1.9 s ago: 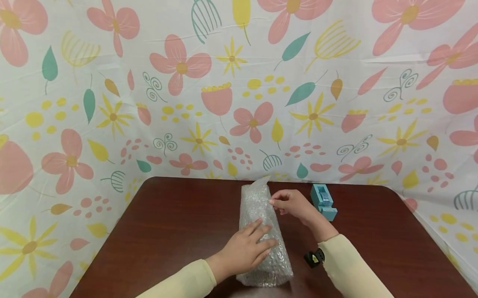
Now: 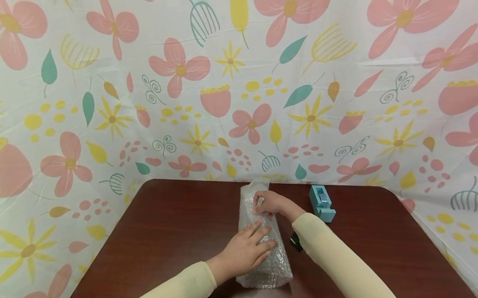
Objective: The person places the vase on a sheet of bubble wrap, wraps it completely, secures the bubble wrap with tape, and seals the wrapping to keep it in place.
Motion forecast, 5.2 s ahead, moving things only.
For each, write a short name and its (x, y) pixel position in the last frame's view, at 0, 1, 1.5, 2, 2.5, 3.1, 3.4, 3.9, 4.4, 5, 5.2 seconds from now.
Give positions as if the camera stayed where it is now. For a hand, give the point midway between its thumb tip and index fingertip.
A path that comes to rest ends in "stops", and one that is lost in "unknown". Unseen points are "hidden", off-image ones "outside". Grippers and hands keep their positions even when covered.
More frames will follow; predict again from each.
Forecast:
right hand: (262, 211) (266, 212) (271, 214) (273, 216) (276, 217) (276, 219) (277, 219) (277, 219) (278, 222) (279, 224) (280, 220)

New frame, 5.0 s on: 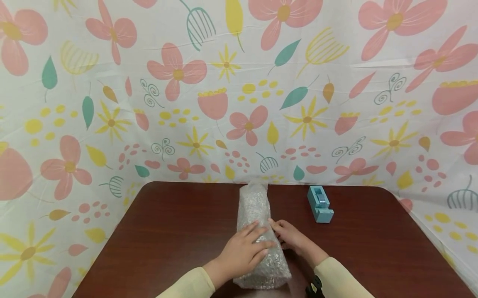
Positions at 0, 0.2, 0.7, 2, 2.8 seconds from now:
left hand: (279, 247) (280, 247) (278, 250) (257, 225) unknown

